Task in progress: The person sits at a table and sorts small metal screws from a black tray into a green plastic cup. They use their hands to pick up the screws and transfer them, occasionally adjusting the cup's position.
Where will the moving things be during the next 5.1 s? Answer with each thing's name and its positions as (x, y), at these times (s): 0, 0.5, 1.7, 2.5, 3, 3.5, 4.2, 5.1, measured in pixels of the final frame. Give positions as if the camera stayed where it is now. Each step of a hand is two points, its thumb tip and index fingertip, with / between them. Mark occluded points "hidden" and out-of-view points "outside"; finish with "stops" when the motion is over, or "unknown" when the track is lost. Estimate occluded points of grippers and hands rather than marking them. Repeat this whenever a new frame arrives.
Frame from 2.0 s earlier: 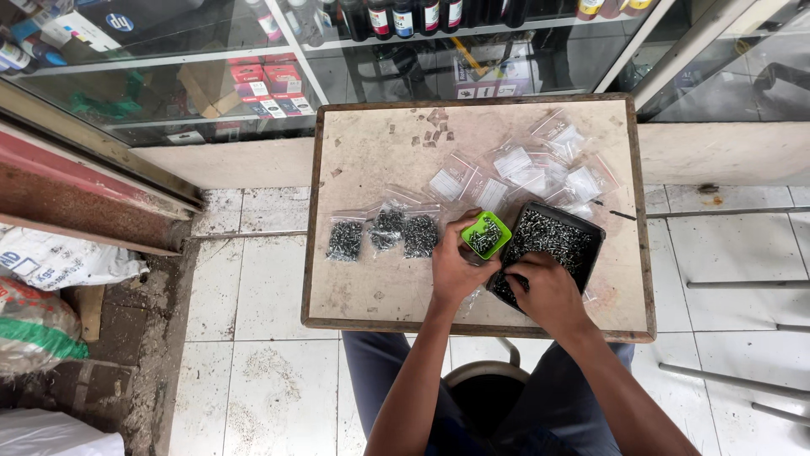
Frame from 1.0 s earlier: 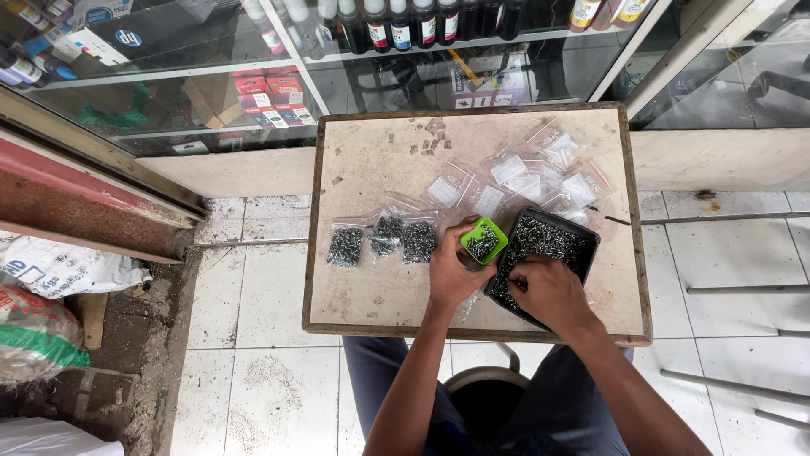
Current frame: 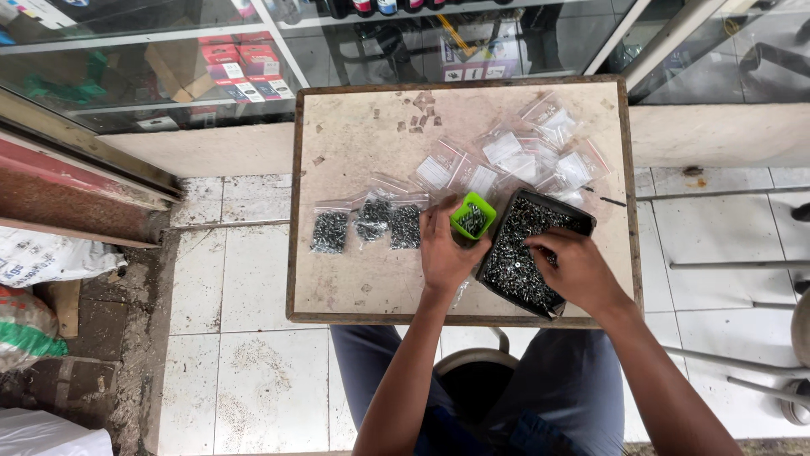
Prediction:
right hand: (537, 247)/(523, 242) (514, 257)/(510, 258) (521, 259)/(516, 256) (517, 255)/(512, 254) (516, 259)/(512, 257) (529, 255)/(523, 252) (515, 239)/(513, 240) (520, 258)/(514, 255)

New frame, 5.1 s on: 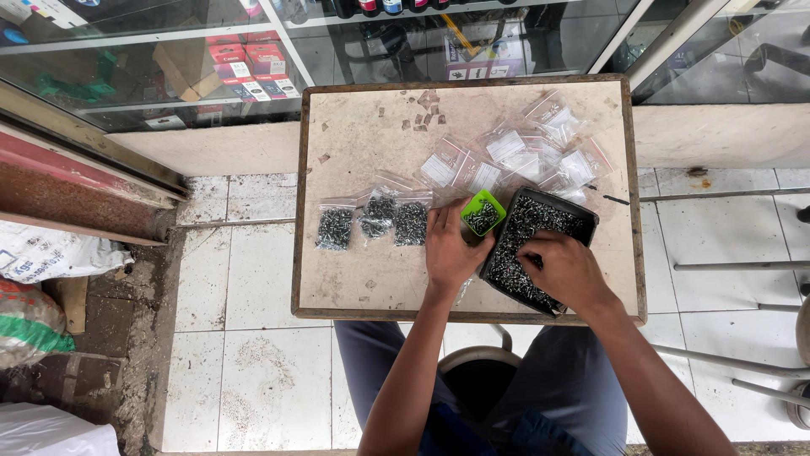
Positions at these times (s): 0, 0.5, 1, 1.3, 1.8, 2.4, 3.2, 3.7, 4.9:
right hand: (524, 255)/(518, 253) (520, 246)/(510, 241) (518, 251)/(511, 249) (529, 245)/(524, 239) (505, 211)/(495, 200) (542, 240)/(537, 233) (525, 223)/(522, 217) (539, 236)/(535, 229) (569, 212)/(557, 208)

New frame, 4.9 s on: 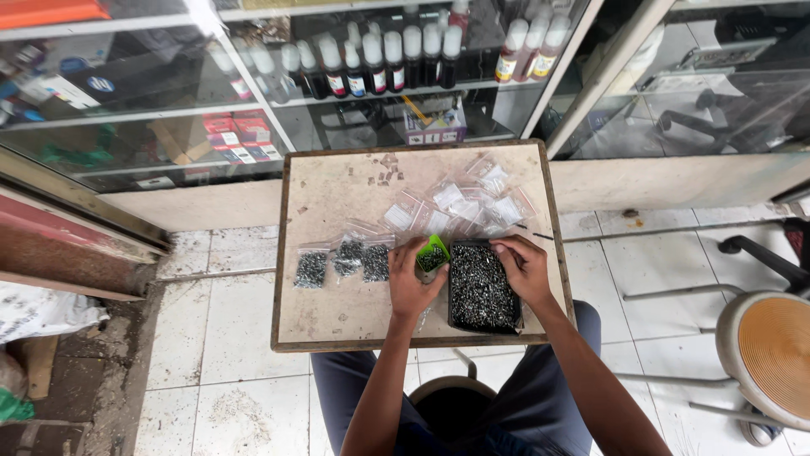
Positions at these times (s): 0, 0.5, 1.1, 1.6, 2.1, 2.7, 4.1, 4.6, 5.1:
left hand: (448, 266)/(429, 241) (456, 272)/(439, 248) (425, 262)/(428, 241) (413, 260)/(422, 238) (420, 258)/(425, 240) stops
right hand: (499, 244)/(489, 241) (499, 261)/(496, 259) (494, 263)/(495, 260) (447, 245)/(442, 238) (487, 271)/(482, 262) (482, 273)/(480, 260) (481, 264)/(475, 255) (470, 274)/(467, 274) (469, 258)/(467, 257)

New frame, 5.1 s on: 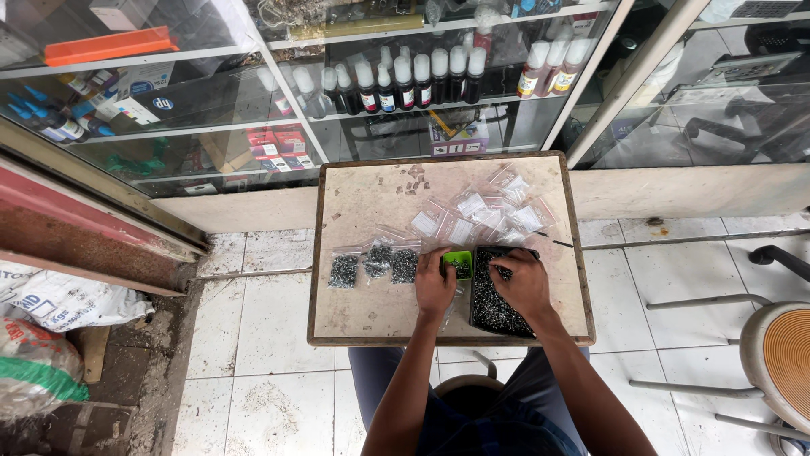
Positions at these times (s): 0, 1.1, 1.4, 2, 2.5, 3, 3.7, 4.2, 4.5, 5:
right hand: (491, 265)/(489, 263) (488, 264)/(484, 260) (478, 254)/(475, 250) (494, 282)/(489, 275) (485, 288)/(483, 281) (484, 291)/(483, 286) (522, 288)/(514, 274) (514, 281)/(512, 279) (514, 277)/(511, 278) (508, 283)/(505, 277)

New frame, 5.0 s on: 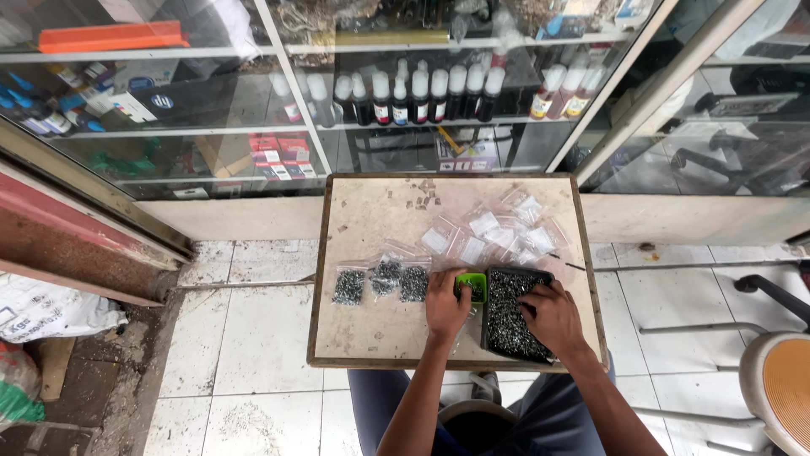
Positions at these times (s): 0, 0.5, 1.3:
right hand: (521, 306)/(518, 300) (521, 309)/(517, 306) (508, 285)/(503, 281)

